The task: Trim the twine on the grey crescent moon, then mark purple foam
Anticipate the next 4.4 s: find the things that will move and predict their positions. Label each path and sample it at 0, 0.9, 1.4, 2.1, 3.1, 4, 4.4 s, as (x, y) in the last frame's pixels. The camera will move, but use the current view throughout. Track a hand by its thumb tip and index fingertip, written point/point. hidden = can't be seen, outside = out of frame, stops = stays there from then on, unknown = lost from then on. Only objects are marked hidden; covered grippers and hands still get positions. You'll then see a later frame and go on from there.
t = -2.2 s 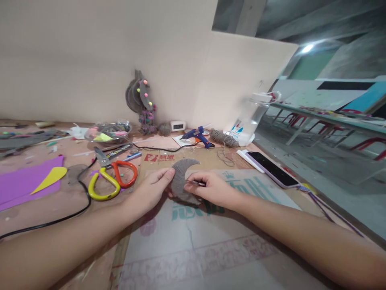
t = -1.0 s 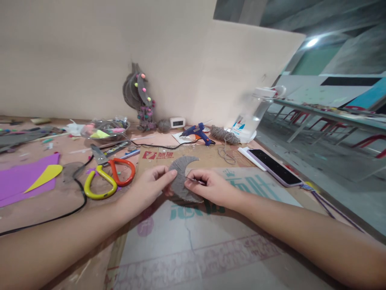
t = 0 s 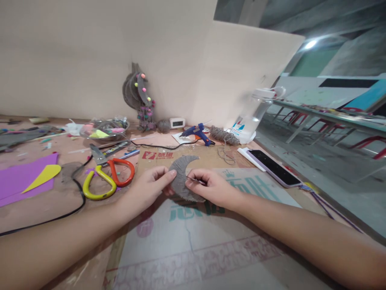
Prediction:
grey twine-wrapped crescent moon: (180, 177) (180, 173) (181, 172) (184, 169) (180, 177) (183, 180) (183, 181)
left hand: (177, 171)/(172, 186) (184, 182)/(181, 188) (182, 178)/(177, 189) (180, 174)/(179, 185) (176, 170)/(173, 179) (182, 184)/(178, 189) (182, 184)/(176, 188)
right hand: (184, 183)/(191, 189) (185, 181)/(191, 187) (187, 179)/(194, 186) (190, 173)/(197, 181) (186, 182)/(194, 188) stops

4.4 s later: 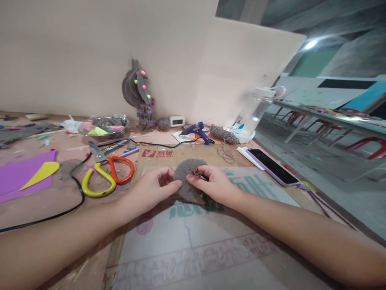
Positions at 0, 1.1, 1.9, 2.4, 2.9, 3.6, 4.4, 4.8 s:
grey twine-wrapped crescent moon: (183, 179) (179, 174) (181, 180) (180, 178) (179, 178) (179, 178) (175, 172) (174, 174)
small thread snips: (200, 176) (198, 173) (198, 177) (197, 174) (197, 173) (196, 172) (193, 175) (188, 174)
left hand: (182, 182)/(176, 186) (182, 176)/(183, 179) (186, 182)/(187, 185) (186, 185)/(190, 182) (185, 184)/(189, 180) (186, 184)/(189, 179) (182, 175)/(184, 176) (181, 177)/(183, 179)
right hand: (185, 177)/(193, 184) (189, 176)/(186, 172) (184, 182)/(192, 188) (186, 177)/(192, 182) (185, 177)/(191, 181) (186, 178)/(191, 181) (193, 178)/(185, 170) (190, 177)/(186, 168)

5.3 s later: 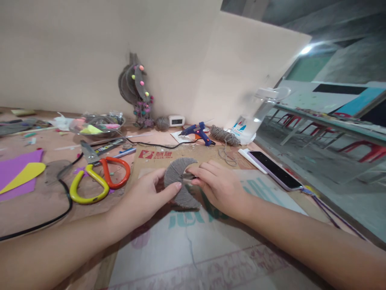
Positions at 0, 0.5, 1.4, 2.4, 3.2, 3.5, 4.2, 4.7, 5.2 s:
grey twine-wrapped crescent moon: (175, 180) (175, 179) (175, 180) (176, 180) (182, 189) (183, 186) (181, 206) (185, 196) (187, 196)
small thread snips: (189, 180) (189, 179) (188, 180) (190, 180) (206, 182) (214, 172) (210, 186) (204, 178) (205, 173)
left hand: (182, 183)/(183, 182) (181, 184)/(184, 182) (181, 186)/(183, 183) (182, 186)/(185, 181) (182, 179)/(179, 197) (181, 179)/(178, 196) (187, 193)/(183, 204) (183, 181)/(169, 200) (183, 185)/(171, 202)
right hand: (193, 179)/(188, 175) (194, 179)/(189, 176) (193, 180)/(188, 176) (193, 180)/(187, 175) (190, 183)/(187, 185) (201, 174)/(196, 158) (195, 184)/(185, 168) (188, 178)/(195, 187) (192, 177)/(197, 183)

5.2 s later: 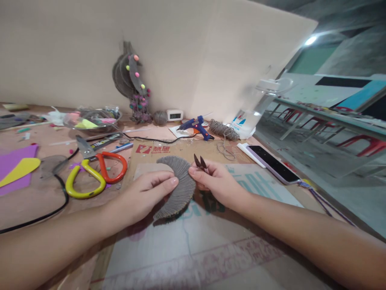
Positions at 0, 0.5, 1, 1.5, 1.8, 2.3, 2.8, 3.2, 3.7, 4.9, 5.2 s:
grey twine-wrapped crescent moon: (184, 189) (182, 180) (182, 178) (182, 178) (183, 177) (183, 177) (184, 178) (184, 179) (184, 178) (193, 157) (193, 157)
small thread snips: (203, 167) (210, 164) (192, 173) (191, 173) (192, 174) (198, 171) (191, 175) (190, 177) (203, 170) (208, 147) (210, 145)
left hand: (180, 178)/(168, 195) (180, 179)/(181, 189) (178, 178)/(180, 188) (178, 177)/(180, 188) (179, 179)/(179, 189) (178, 177)/(179, 188) (178, 180)/(180, 190) (179, 181)/(180, 192) (180, 176)/(178, 193) (184, 192)/(178, 204) (183, 193)/(179, 200)
right hand: (188, 170)/(194, 177) (200, 169)/(195, 157) (199, 173)/(193, 167) (198, 175)/(193, 168) (198, 175)/(193, 170) (198, 176)/(195, 167) (197, 177)/(195, 172) (197, 179)/(196, 174) (189, 174)/(194, 179) (205, 149)/(202, 144) (208, 145)/(204, 143)

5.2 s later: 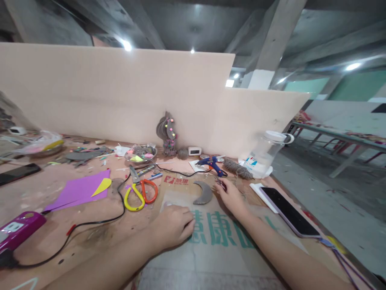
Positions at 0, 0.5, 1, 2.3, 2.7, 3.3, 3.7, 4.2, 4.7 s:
grey twine-wrapped crescent moon: (206, 193) (201, 192) (225, 183) (225, 188) (221, 179) (217, 179) (217, 179) (219, 176) (216, 180)
small thread snips: (221, 185) (228, 184) (246, 187) (246, 191) (245, 187) (226, 200) stops
left hand: (194, 223)/(191, 228) (207, 195)/(205, 188) (218, 210)/(212, 182) (215, 213)/(217, 223) (208, 204)/(213, 215) (209, 204)/(213, 216) (210, 203)/(216, 214) (210, 205)/(213, 216) (210, 206)/(213, 219)
right hand: (218, 185)/(217, 182) (220, 181)/(220, 186) (228, 182)/(227, 191) (227, 186)/(227, 195) (239, 190)/(236, 185) (231, 205)/(228, 197) (233, 204)/(231, 197) (233, 204)/(230, 200) (233, 204)/(228, 198)

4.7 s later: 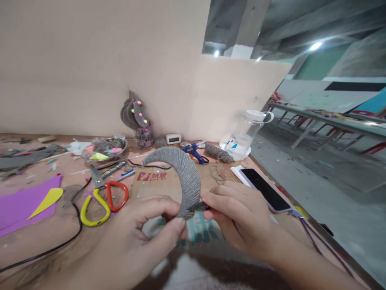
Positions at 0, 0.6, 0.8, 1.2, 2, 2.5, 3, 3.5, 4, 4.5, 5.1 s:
grey twine-wrapped crescent moon: (189, 176) (196, 169) (192, 174) (194, 176) (195, 175) (196, 175) (202, 177) (195, 186) (192, 186) (189, 201) (194, 196)
small thread snips: (200, 207) (202, 210) (201, 208) (202, 209) (199, 208) (201, 205) (218, 172) (216, 185) (213, 190) (207, 185) (217, 187)
left hand: (179, 217)/(182, 234) (180, 216)/(185, 233) (179, 215)/(183, 232) (180, 220)/(179, 237) (179, 218)/(181, 232) (180, 217)/(184, 233) (190, 213)/(187, 232) (195, 218)/(186, 206) (186, 206)/(178, 218) (195, 211)/(197, 228) (186, 209)/(195, 234)
right hand: (208, 208)/(201, 203) (207, 214)/(207, 206) (207, 210)/(207, 205) (206, 210)/(208, 207) (205, 212)/(205, 205) (206, 208)/(207, 205) (209, 175)/(222, 175) (198, 187)/(209, 195) (196, 188)/(212, 199) (193, 197)/(196, 209) (197, 192)/(205, 212)

